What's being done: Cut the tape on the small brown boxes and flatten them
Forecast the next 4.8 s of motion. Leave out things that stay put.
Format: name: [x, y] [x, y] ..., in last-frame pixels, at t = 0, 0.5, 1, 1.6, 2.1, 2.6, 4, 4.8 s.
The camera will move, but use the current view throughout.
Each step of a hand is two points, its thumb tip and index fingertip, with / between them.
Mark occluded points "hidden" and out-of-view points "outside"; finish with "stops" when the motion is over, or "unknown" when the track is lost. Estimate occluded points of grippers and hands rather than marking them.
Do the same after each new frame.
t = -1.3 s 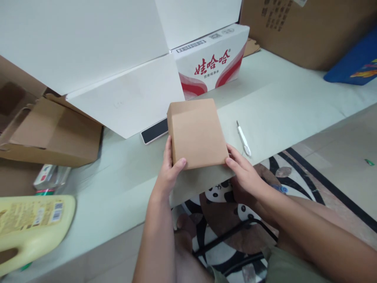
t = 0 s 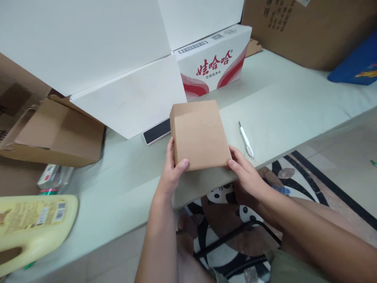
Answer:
right hand: [226, 158]/[219, 145] [226, 158]/[221, 146] [227, 159]/[220, 146] [227, 159]/[221, 147] [227, 159]/[221, 146] [222, 164]/[219, 150] [221, 165]/[219, 154] [221, 165]/[220, 154]

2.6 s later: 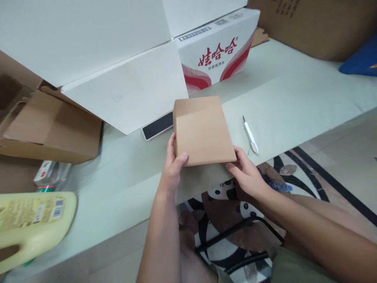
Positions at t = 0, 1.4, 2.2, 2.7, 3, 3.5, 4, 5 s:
left hand: [187, 152]/[175, 133] [184, 152]/[175, 134] [184, 152]/[175, 135] [184, 151]/[175, 134] [184, 152]/[176, 135] [184, 152]/[175, 134] [184, 152]/[175, 134] [175, 146]/[173, 138]

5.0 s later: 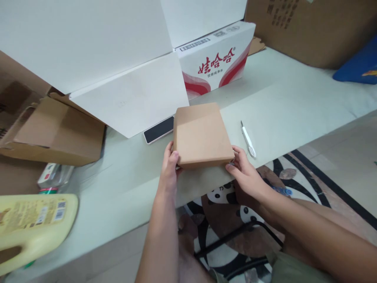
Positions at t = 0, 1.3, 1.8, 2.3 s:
white utility knife: [248, 139] [244, 135] [246, 133] [239, 134]
right hand: [224, 164]/[225, 148] [254, 142]/[248, 132] [253, 135]/[238, 139] [248, 139]/[235, 142]

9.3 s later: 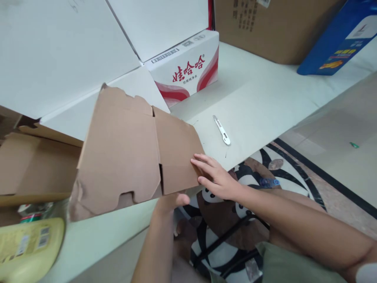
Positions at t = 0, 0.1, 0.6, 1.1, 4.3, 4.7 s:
small brown cardboard box: [141, 153] [141, 150] [177, 145] hidden [229, 59] [229, 59]
right hand: [197, 180]/[187, 162] [198, 176]/[190, 160] [208, 154]/[210, 157] unknown

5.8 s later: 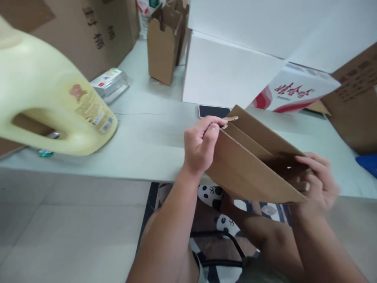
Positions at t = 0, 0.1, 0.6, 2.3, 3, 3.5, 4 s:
white utility knife: [283, 154] [283, 154] [283, 154] [283, 154] [283, 154] [280, 154] [302, 143]
small brown cardboard box: [256, 161] [262, 157] [281, 154] [316, 141] [278, 150] [281, 153] [293, 160]
left hand: [213, 120]/[229, 127] [224, 120]/[236, 129] [238, 118]/[238, 129] unknown
right hand: [302, 169]/[294, 160] [292, 164]/[287, 155] [297, 171]/[337, 165] [319, 191]/[316, 165] [300, 170]/[290, 163] [285, 163]/[282, 161] [334, 159]/[319, 148]

